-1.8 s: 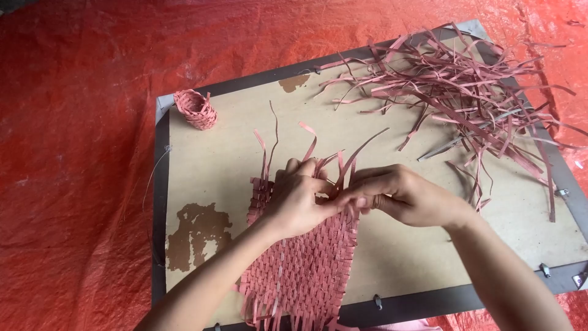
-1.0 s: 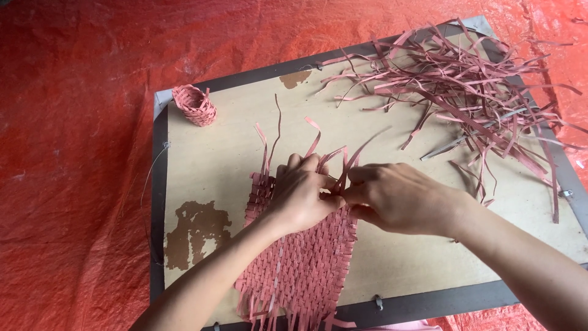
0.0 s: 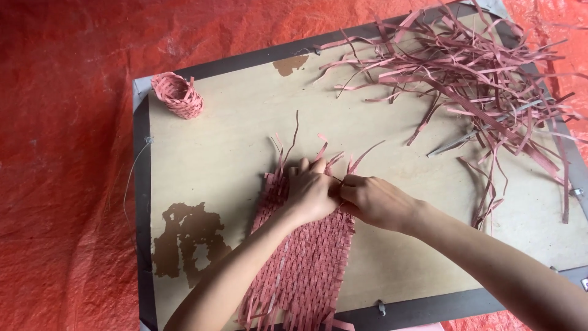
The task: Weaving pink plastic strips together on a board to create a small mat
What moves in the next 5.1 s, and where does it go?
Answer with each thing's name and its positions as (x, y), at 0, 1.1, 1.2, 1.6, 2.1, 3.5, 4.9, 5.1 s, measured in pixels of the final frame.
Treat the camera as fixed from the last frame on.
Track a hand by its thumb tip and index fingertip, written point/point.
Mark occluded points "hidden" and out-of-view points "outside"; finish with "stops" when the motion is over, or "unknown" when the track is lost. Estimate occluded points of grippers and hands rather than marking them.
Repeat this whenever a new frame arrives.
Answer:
pink woven mat: (299, 246) (296, 241) (295, 241) (293, 240) (292, 239) (287, 236) (290, 241) (288, 241)
left hand: (339, 198)/(333, 199) (339, 240)/(332, 209) (338, 241)/(330, 208) (337, 241)/(331, 205) (337, 237)/(328, 207) (336, 244)/(326, 206) (338, 245)/(323, 207) (337, 245)/(321, 207)
right hand: (339, 207)/(346, 203) (334, 199)/(347, 202) (333, 201)/(348, 204) (329, 197)/(328, 197) (327, 212)/(324, 208) (338, 208)/(328, 204) (329, 207)/(335, 207) (327, 210)/(336, 207)

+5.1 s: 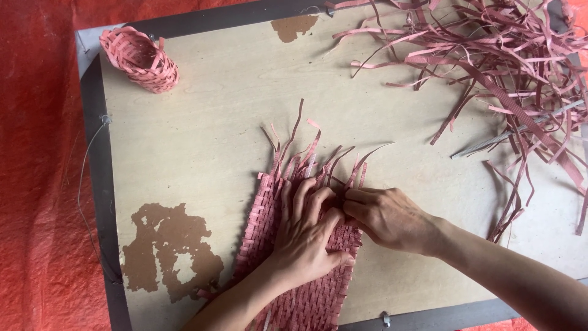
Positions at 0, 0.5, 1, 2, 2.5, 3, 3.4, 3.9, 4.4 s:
right hand: (343, 221)/(352, 218) (342, 218)/(350, 215) (344, 213)/(341, 212) (348, 218)/(345, 216) (351, 214)/(344, 226) (359, 212)/(356, 214) (351, 224)/(345, 219) (355, 217)/(358, 214) (346, 215)/(360, 218)

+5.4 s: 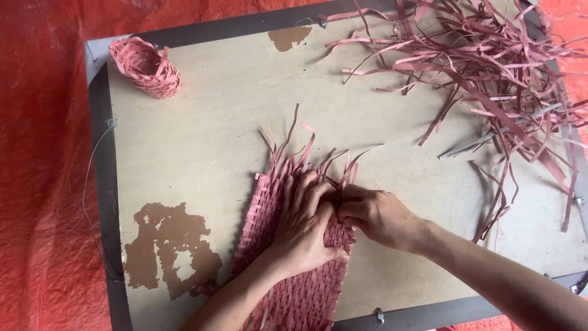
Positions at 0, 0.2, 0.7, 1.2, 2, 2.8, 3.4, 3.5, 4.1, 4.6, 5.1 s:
left hand: (347, 257)/(333, 207) (348, 260)/(331, 207) (348, 258)/(324, 199) (347, 256)/(327, 200) (347, 255)/(331, 194) (345, 256)/(327, 212) (345, 253)/(330, 194) (344, 253)/(329, 197) (334, 254)/(335, 219) (330, 253)/(345, 215) (336, 247)/(345, 212)
right hand: (337, 219)/(339, 219) (338, 218)/(343, 223) (350, 208)/(336, 221) (347, 202)/(331, 216) (344, 211)/(325, 216) (343, 215)/(341, 220) (344, 207)/(334, 216) (344, 207)/(331, 216) (344, 222)/(344, 216) (339, 206)/(339, 209) (343, 211)/(340, 214)

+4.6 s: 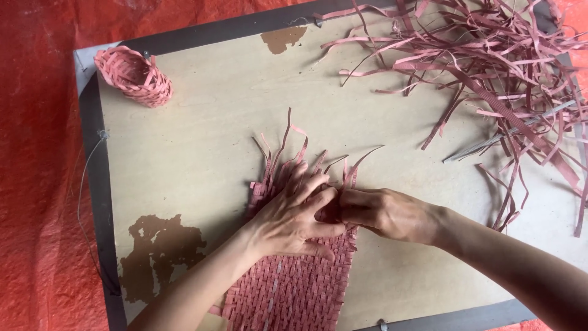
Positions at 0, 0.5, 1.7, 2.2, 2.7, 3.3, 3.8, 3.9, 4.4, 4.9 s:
left hand: (330, 267)/(345, 226) (336, 260)/(345, 222) (330, 226)/(340, 226) (337, 221)/(345, 228) (342, 227)/(341, 206) (342, 228)/(334, 218) (326, 224)/(333, 230) (328, 225)/(333, 230) (332, 228)/(323, 233) (334, 227)/(326, 231)
right hand: (337, 221)/(337, 223) (342, 224)/(339, 227) (334, 222)/(332, 222) (349, 240)/(352, 231) (354, 240)/(340, 239) (352, 231)/(339, 217) (344, 217)/(332, 223) (350, 213)/(333, 220) (338, 222)/(337, 233) (340, 213)/(336, 224)

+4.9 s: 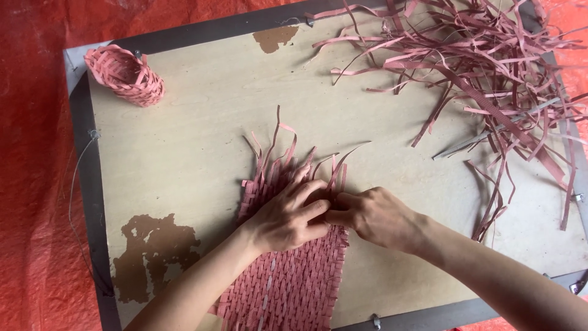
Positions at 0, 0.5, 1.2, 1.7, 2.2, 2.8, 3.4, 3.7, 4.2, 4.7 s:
pink woven mat: (281, 256) (282, 257) (284, 243) (283, 251) (284, 250) (289, 237) (286, 237) (269, 256) (286, 246) (305, 227)
left hand: (327, 224)/(319, 228) (333, 228)/(330, 229) (291, 298)/(304, 273) (336, 302)/(318, 286) (337, 304)/(324, 284) outside/(312, 320) (308, 300)/(299, 315) (314, 327)/(322, 317) (355, 320)/(337, 315) (372, 306)/(346, 296)
right hand: (332, 209)/(328, 221) (331, 224)/(342, 223) (349, 273)/(347, 271) (346, 263)/(345, 269) (338, 270)/(347, 269) (338, 292)/(337, 289) (331, 307)/(325, 297) (345, 316)/(331, 310) (378, 284)/(364, 282) (397, 260)/(384, 244)

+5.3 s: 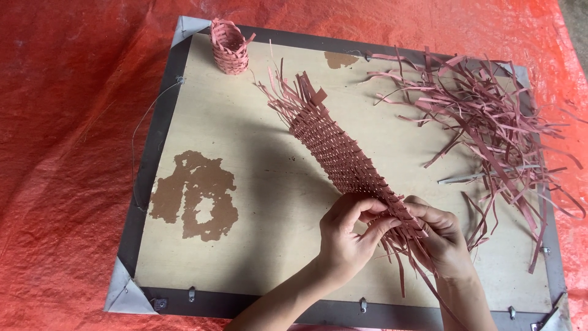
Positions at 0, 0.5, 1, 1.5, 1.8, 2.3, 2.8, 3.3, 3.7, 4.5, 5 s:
pink woven mat: (351, 169) (350, 170) (352, 168) (359, 180) (358, 173) (350, 157) (338, 172) (331, 167) (331, 164) (341, 168) (346, 173)
left hand: (397, 218)/(382, 210) (393, 217)/(381, 211) (389, 217)/(384, 214) (347, 231)/(345, 234) (342, 227)/(348, 228) (340, 231)/(343, 215) (333, 227)/(337, 228) (333, 232)/(323, 214) (330, 232)/(323, 216) (339, 233)/(334, 219) (346, 238)/(331, 239)
right hand: (411, 221)/(395, 209) (411, 229)/(401, 216) (408, 235)/(398, 219) (359, 247)/(355, 222) (359, 239)/(361, 222) (366, 240)/(359, 233) (363, 240)/(360, 235) (353, 238)/(352, 222) (345, 236)/(344, 229) (352, 235)/(353, 226) (356, 226)/(355, 230)

